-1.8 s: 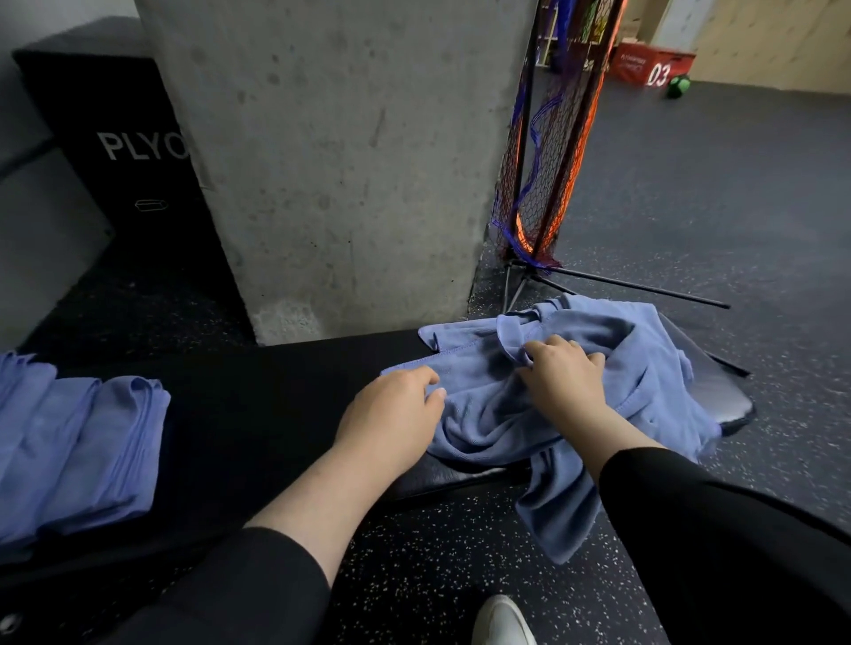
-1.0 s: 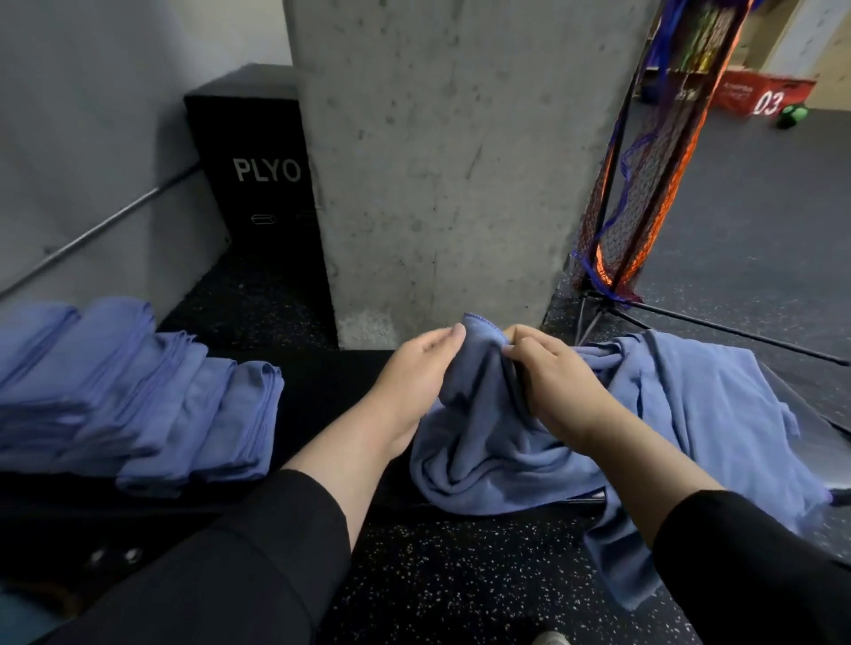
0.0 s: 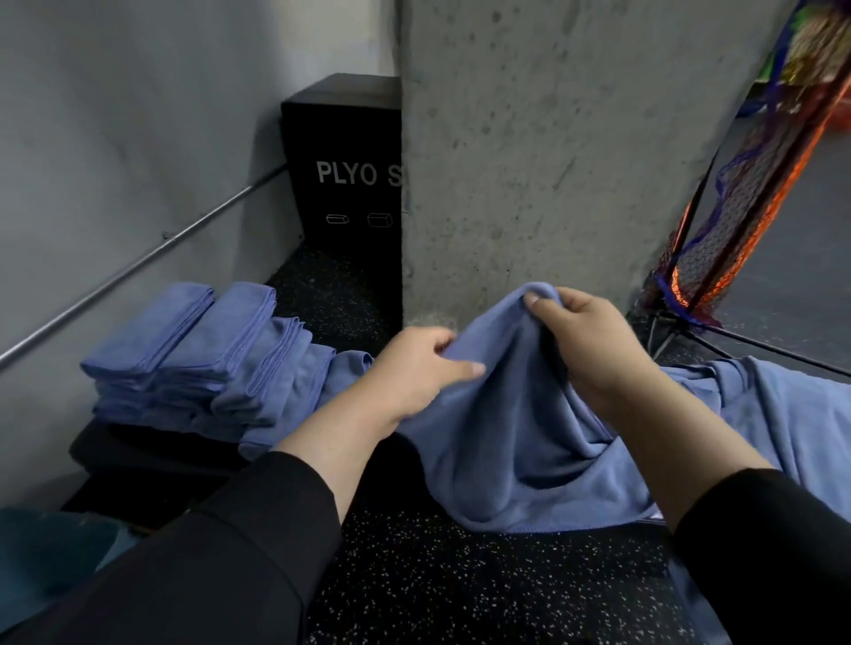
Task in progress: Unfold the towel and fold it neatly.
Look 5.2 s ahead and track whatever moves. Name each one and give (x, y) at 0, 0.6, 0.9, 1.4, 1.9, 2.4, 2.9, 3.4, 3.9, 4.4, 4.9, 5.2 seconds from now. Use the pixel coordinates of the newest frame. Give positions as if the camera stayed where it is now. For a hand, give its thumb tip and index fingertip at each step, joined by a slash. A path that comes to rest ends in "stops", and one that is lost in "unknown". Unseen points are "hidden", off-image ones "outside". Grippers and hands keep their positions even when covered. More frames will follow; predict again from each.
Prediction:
blue microfiber towel: (512, 426) (595, 403) (620, 414) (592, 499) (519, 370) (500, 457) (492, 453) (495, 450) (496, 436) (493, 424) (505, 419) (508, 418)
left hand: (482, 364)/(458, 368) (367, 300)/(366, 323) (299, 110)/(291, 195) (316, 149)/(339, 181) (424, 173)/(422, 185) (481, 461)/(464, 434) (470, 412)/(464, 379) (466, 380)/(464, 356) (478, 453)/(470, 412) (475, 395)/(470, 362) (475, 468)/(456, 454) (465, 476)/(464, 453)
right hand: (529, 293)/(516, 311) (813, 192)/(796, 206) outside outside (638, 226)/(625, 237) (509, 463)/(519, 423) (504, 419)/(522, 379) (510, 392)/(519, 358) (522, 456)/(512, 413) (510, 402)/(510, 371) (578, 478)/(575, 467) (609, 473)/(602, 472)

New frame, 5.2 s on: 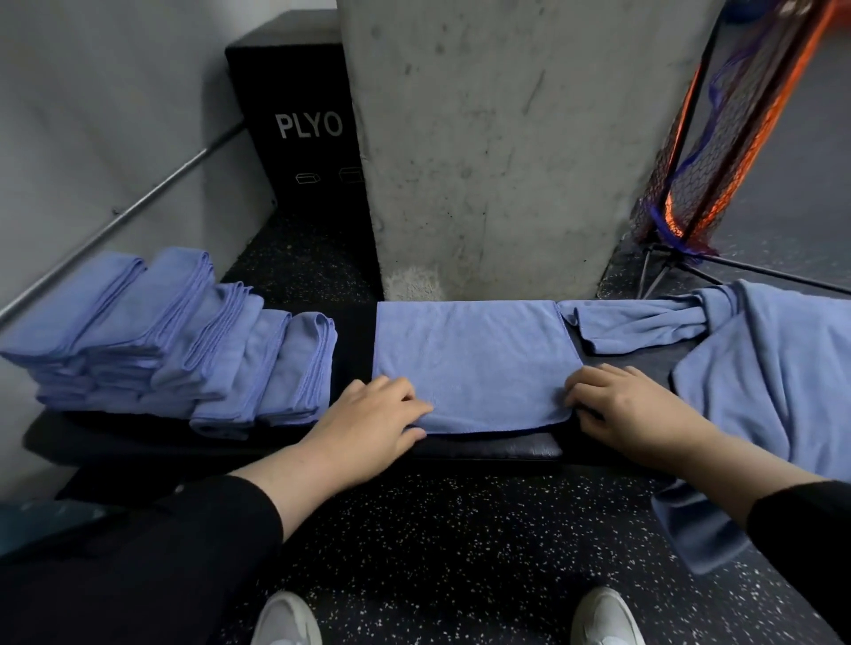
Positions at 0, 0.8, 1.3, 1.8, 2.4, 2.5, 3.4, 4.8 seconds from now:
blue microfiber towel: (475, 367) (492, 381) (484, 394) (481, 382) (472, 405) (473, 404) (473, 403) (474, 423)
left hand: (431, 431)/(431, 408) (392, 419)/(381, 439) (375, 369)/(364, 389) (409, 343)/(401, 358) (383, 384)/(370, 408) (377, 355)/(365, 379) (393, 349)/(386, 369) (390, 347)/(388, 360)
right hand: (582, 415)/(576, 414) (618, 424)/(607, 434) (595, 366)/(592, 383) (548, 342)/(549, 355) (563, 393)/(569, 410) (567, 355)/(570, 376) (540, 359)/(550, 376) (553, 367)/(553, 373)

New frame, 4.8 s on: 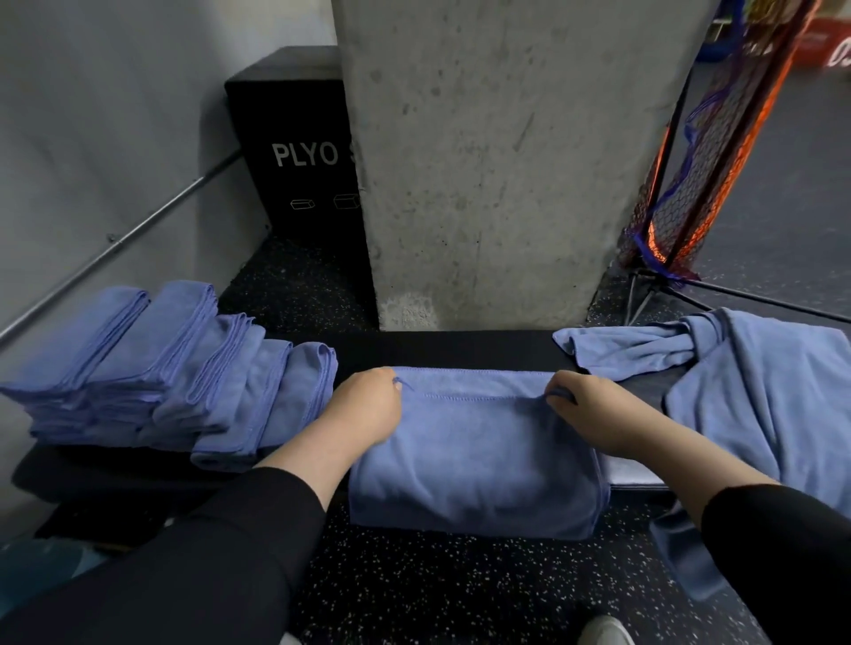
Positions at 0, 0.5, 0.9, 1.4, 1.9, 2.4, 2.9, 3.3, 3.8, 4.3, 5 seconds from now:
blue microfiber towel: (476, 452) (481, 445) (478, 448) (482, 444) (485, 446) (521, 445) (539, 459) (498, 432) (469, 399) (467, 404) (468, 387)
left hand: (392, 377)/(390, 390) (381, 358)/(380, 364) (425, 379)/(433, 354) (424, 368)/(418, 367) (372, 353)/(351, 378) (279, 253)/(263, 293) (295, 289)/(305, 328) (343, 289)/(349, 320) (456, 436)/(456, 398) (444, 449)/(437, 416) (384, 437)/(388, 439)
right hand: (552, 396)/(551, 401) (562, 359)/(568, 367) (526, 382)/(519, 363) (537, 376)/(543, 366) (610, 374)/(607, 374) (842, 240)/(835, 247) (809, 285)/(789, 291) (649, 267)/(636, 279) (532, 400)/(537, 390) (564, 501)/(557, 468) (577, 433)/(581, 437)

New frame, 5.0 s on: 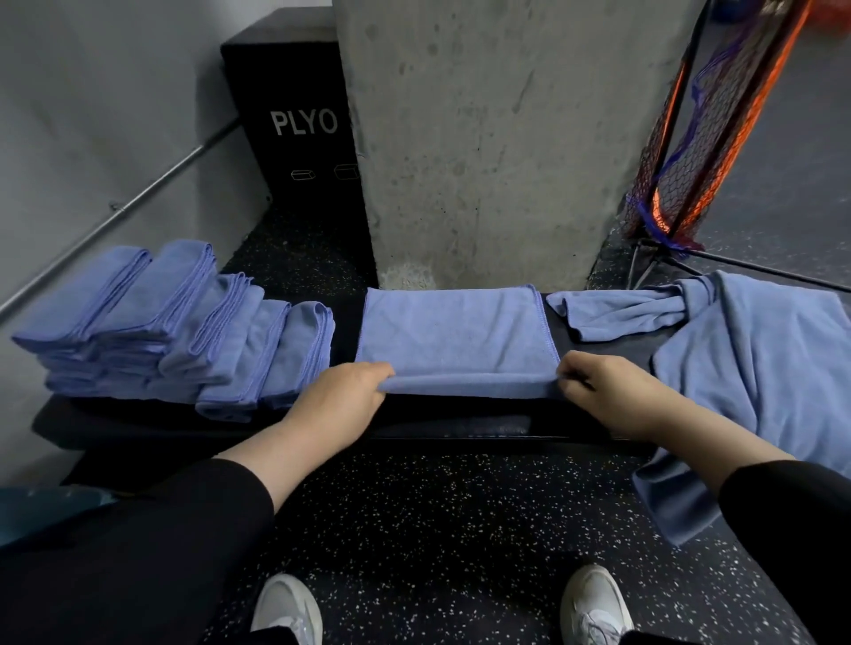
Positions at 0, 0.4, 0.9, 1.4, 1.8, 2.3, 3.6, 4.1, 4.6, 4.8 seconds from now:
blue microfiber towel: (459, 343) (469, 409) (464, 388) (459, 374) (454, 368) (440, 357) (451, 341) (459, 382) (454, 365) (461, 362)
left hand: (378, 389)/(381, 391) (369, 435)/(344, 436) (359, 351)/(360, 362) (376, 315)/(382, 303) (423, 381)/(426, 357) (431, 399)/(427, 359) (398, 383)/(393, 386) (424, 373)/(422, 372) (410, 333)/(400, 320) (442, 359)/(446, 342)
right hand: (562, 386)/(566, 389) (583, 400)/(587, 413) (556, 335)/(551, 342) (520, 308)/(530, 297) (466, 376)/(485, 362) (451, 348)/(463, 329) (458, 378)/(467, 386) (497, 363)/(506, 383) (487, 337)/(509, 352) (482, 317)/(497, 320)

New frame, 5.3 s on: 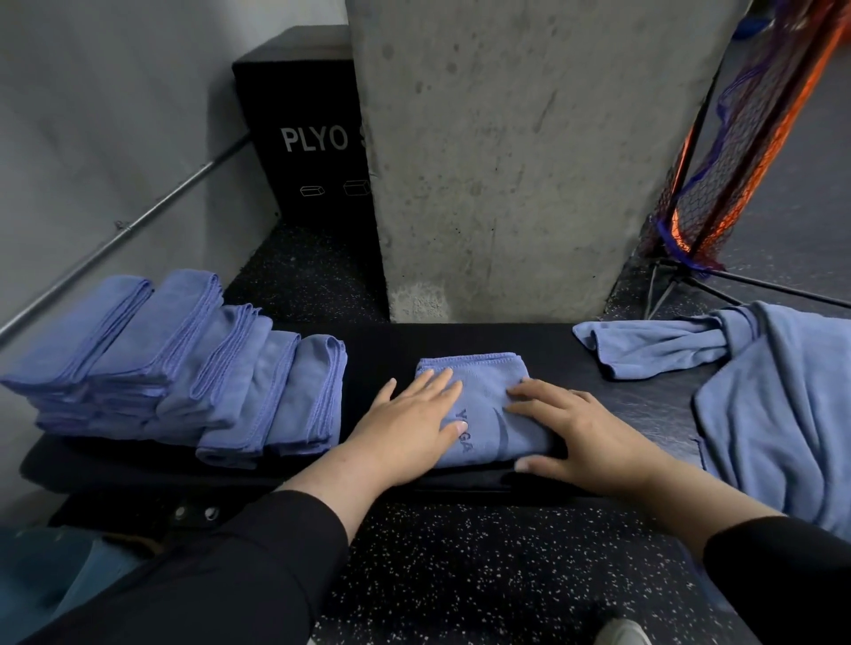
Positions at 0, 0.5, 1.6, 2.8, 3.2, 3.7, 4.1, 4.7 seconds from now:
blue microfiber towel: (484, 407) (477, 417) (489, 379) (305, 360) (298, 343) (270, 367) stops
blue microfiber towel: (782, 406) (782, 406) (782, 406) (782, 406) (782, 406) (782, 406) (782, 406) (836, 452)
left hand: (463, 418)/(458, 375) (450, 436)/(442, 431) (468, 401)/(446, 368) (258, 427)/(261, 409) (260, 387)/(274, 365) (447, 359)/(445, 337) (589, 389)/(577, 375) (644, 415)/(628, 400)
right hand: (518, 460)/(506, 404) (512, 454)/(524, 429) (506, 364)/(508, 354) (289, 336)/(323, 314) (312, 314)/(321, 315) (533, 372)/(537, 369) (722, 407)/(725, 392) (803, 413)/(816, 428)

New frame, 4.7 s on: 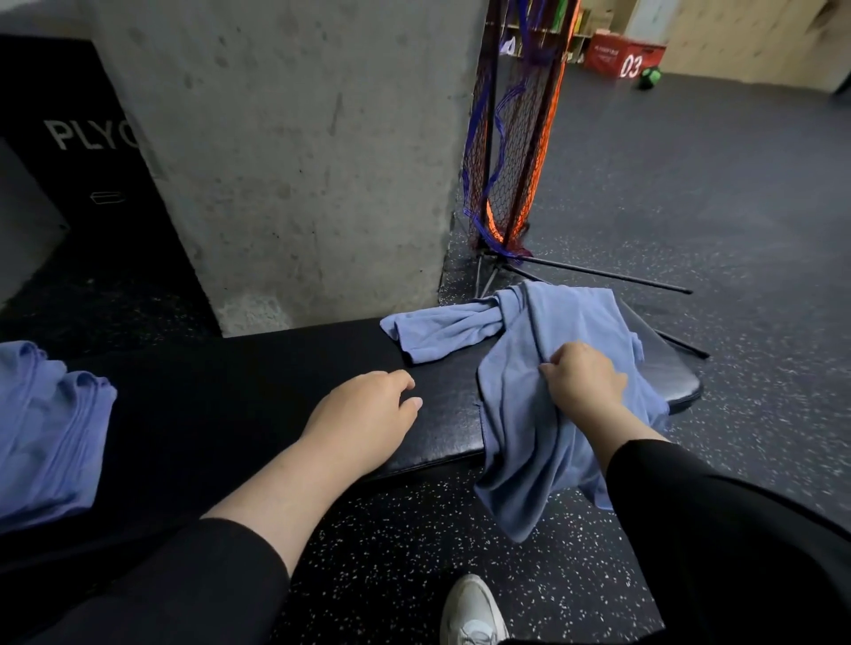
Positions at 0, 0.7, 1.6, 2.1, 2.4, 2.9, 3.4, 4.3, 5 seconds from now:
blue microfiber towel: (552, 392) (527, 387) (318, 349) (262, 405) (239, 413) (262, 422) (235, 428) (251, 408) (258, 404)
left hand: (417, 392)/(411, 380) (408, 374)/(405, 354) (270, 317)/(287, 354) (214, 339)/(231, 341) (178, 353)/(204, 341) (205, 363)/(221, 378) (191, 369)/(211, 358) (129, 380)/(150, 338) (176, 406)/(197, 374)
right hand: (549, 365)/(558, 375) (549, 261)/(543, 272) (362, 224)/(349, 225) (204, 398)/(245, 388) (263, 364)/(279, 345) (342, 359)/(333, 347) (294, 330)/(306, 329) (348, 349)/(359, 323) (300, 419)/(319, 410)

